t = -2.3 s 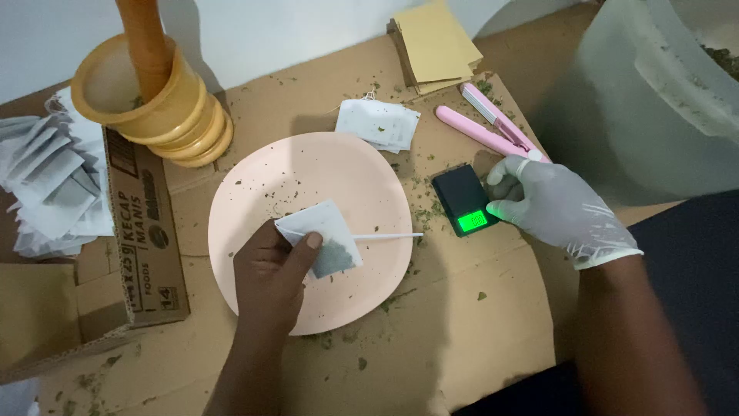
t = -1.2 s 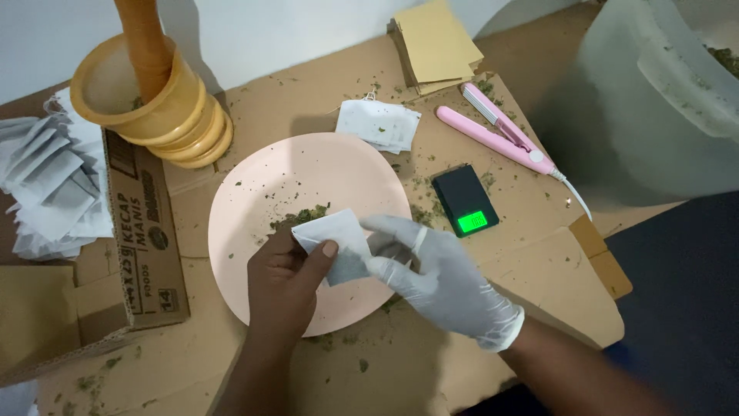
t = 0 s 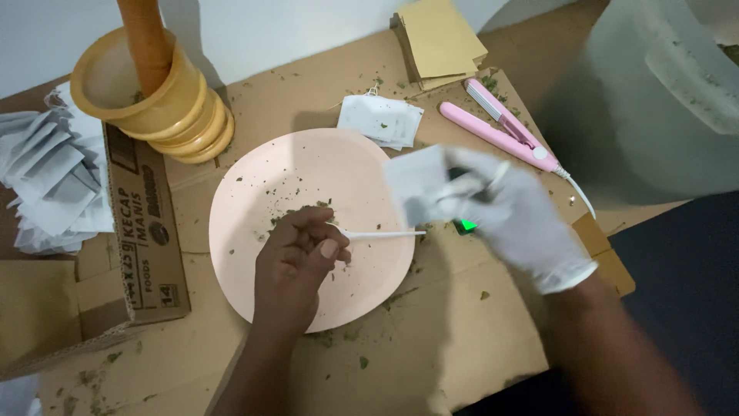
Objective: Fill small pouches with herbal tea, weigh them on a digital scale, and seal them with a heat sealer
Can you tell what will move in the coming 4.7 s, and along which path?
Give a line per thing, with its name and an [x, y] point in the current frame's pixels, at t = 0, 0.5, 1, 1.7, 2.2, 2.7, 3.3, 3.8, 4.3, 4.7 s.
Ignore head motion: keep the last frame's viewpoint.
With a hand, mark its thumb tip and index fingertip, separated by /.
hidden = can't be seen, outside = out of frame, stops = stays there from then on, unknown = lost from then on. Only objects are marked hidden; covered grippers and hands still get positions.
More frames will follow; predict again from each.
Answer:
white herbal tea pouch: [418, 185] [465, 172] [463, 176] [464, 178] [464, 178] [464, 178] [464, 178] [464, 178] [464, 176] [455, 169]
right hand: [433, 214]/[434, 159] [483, 188]/[482, 136] [488, 187]/[487, 136] [509, 164]/[501, 148] [510, 165]/[502, 148] [510, 163]/[503, 149] [507, 166]/[500, 150] [501, 167]/[500, 150] [483, 181]/[484, 156] [481, 172]/[476, 166]

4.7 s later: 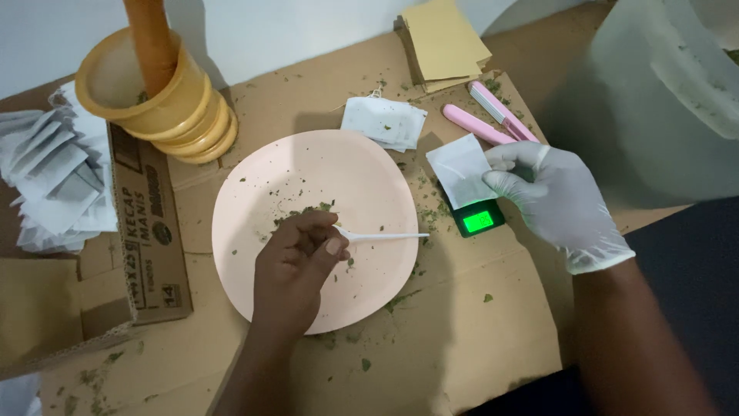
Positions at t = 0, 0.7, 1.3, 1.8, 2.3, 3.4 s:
white herbal tea pouch: [461, 171] [313, 221] [259, 214] [284, 249] [314, 259] [309, 247]
white plastic spoon: [369, 237] [358, 233] [352, 231] [359, 220] [350, 232] [368, 205]
left hand: [335, 241]/[333, 220] [301, 228]/[296, 218] [236, 214]/[233, 210] [267, 241]/[269, 243] [300, 250]/[302, 246] [289, 242]/[293, 248]
right hand: [487, 175]/[482, 169] [361, 228]/[354, 206] [373, 239]/[363, 230] [388, 202]/[376, 210] [359, 220]/[379, 221] [385, 199]/[376, 201]

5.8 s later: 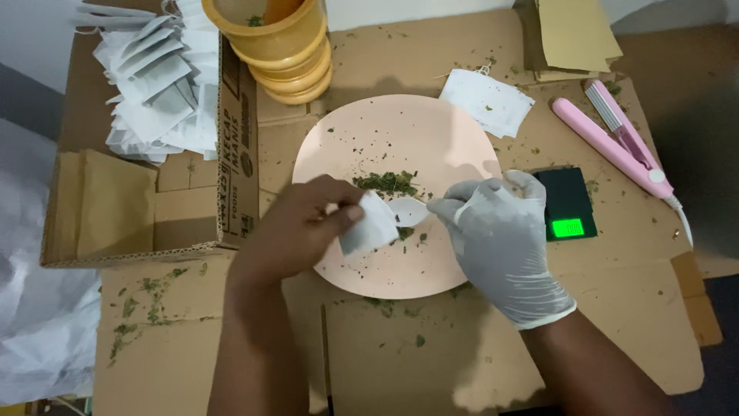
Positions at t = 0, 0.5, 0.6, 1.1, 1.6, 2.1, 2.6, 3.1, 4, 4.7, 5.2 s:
white herbal tea pouch: [369, 223] [375, 218] [382, 221] [398, 225] [398, 210] [378, 169] [418, 186] [431, 191] [416, 185] stops
white plastic spoon: [424, 209] [454, 193] [462, 190] [450, 209] [472, 181] [425, 216] [428, 226] stops
left hand: [358, 212]/[365, 206] [359, 208]/[361, 209] [366, 207]/[367, 214] [384, 213]/[385, 220] [383, 200]/[386, 200] [361, 171]/[366, 155] [396, 187]/[388, 191] [414, 201]/[407, 188] [405, 196]/[395, 183] stops
right hand: [450, 202]/[437, 211] [466, 197]/[464, 190] [478, 193]/[471, 189] [490, 194]/[455, 211] [500, 182]/[479, 188] [441, 216]/[437, 212] [451, 201]/[439, 182] [454, 200]/[443, 188] [592, 196]/[579, 165] [586, 195]/[572, 170] [584, 196]/[573, 169]

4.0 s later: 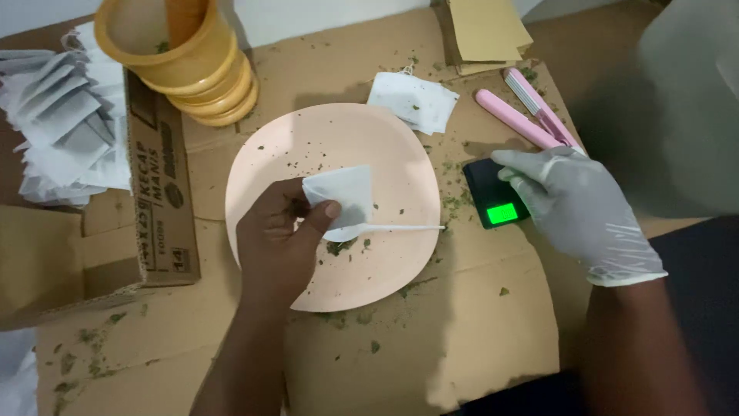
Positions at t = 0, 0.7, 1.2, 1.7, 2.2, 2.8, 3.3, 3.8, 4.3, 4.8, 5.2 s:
white herbal tea pouch: [342, 195] [342, 198] [343, 199] [342, 198] [343, 200] [344, 199] [360, 210] [371, 217] [448, 169] [531, 169] [500, 172]
left hand: [331, 208]/[320, 197] [336, 207]/[323, 196] [335, 209]/[324, 195] [333, 210]/[322, 198] [335, 210]/[324, 197] [336, 209]/[325, 200] [351, 220]/[339, 206] [363, 225]/[349, 210] [345, 214]/[337, 186] stops
right hand: [514, 181]/[497, 154] [509, 181]/[494, 159] [508, 183]/[495, 158] [520, 183]/[506, 154] [542, 197]/[535, 207] [541, 203]/[520, 176] [468, 216]/[457, 183] [398, 240]/[390, 207] [464, 199]/[470, 132] [538, 188]/[525, 118] [517, 192]/[537, 127]

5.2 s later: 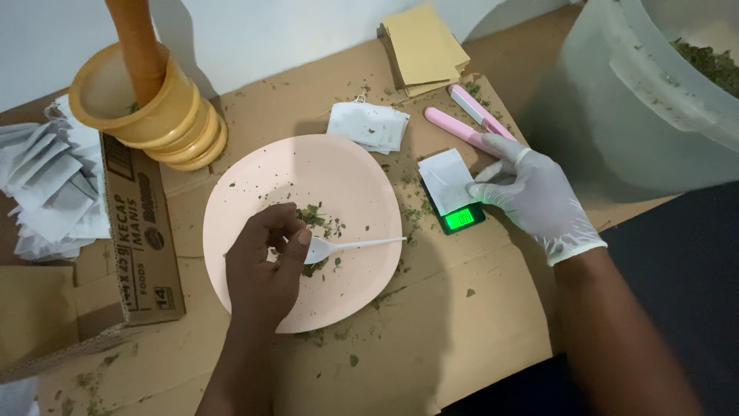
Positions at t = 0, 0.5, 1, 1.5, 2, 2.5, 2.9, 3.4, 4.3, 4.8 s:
white herbal tea pouch: [448, 180] [449, 182] [449, 182] [449, 182] [449, 182] [449, 182] [449, 182] [449, 182] [450, 179] [389, 189]
left hand: [303, 234]/[293, 213] [303, 233]/[294, 213] [305, 234]/[294, 214] [307, 234]/[298, 215] [307, 234]/[297, 214] [308, 234]/[298, 213] [307, 235]/[297, 213] [308, 234]/[298, 212] [308, 237]/[301, 216] [304, 231]/[312, 210]
right hand: [468, 196]/[478, 135] [504, 151]/[516, 124] [507, 146]/[520, 121] [507, 146]/[520, 121] [507, 146]/[519, 122] [508, 148]/[520, 123] [507, 149]/[519, 123] [508, 148]/[519, 124] [479, 178]/[467, 138] [412, 193]/[417, 146]

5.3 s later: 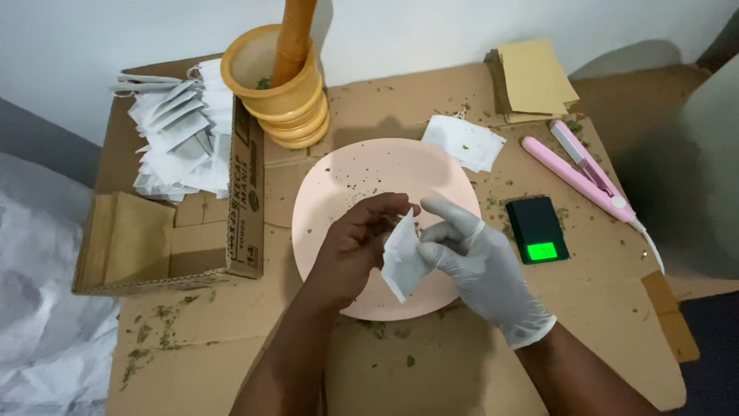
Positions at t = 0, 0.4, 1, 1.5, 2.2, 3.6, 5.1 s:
white herbal tea pouch: [404, 255] [395, 266] [408, 244] [369, 212] [394, 220] [408, 238] [410, 234]
pink heat sealer: [582, 174] [582, 174] [582, 174] [580, 172] [528, 200] [453, 230] [458, 222]
left hand: [396, 232]/[403, 200] [397, 240]/[409, 208] [387, 236]/[396, 225] [345, 203]/[353, 194] [374, 210]/[377, 200] [387, 223]/[390, 211] [400, 228]/[401, 217]
right hand: [417, 248]/[423, 200] [416, 254]/[419, 207] [453, 231]/[448, 193] [577, 197]/[586, 162] [517, 232]/[534, 160] [447, 251]/[456, 213] [455, 234]/[460, 209]

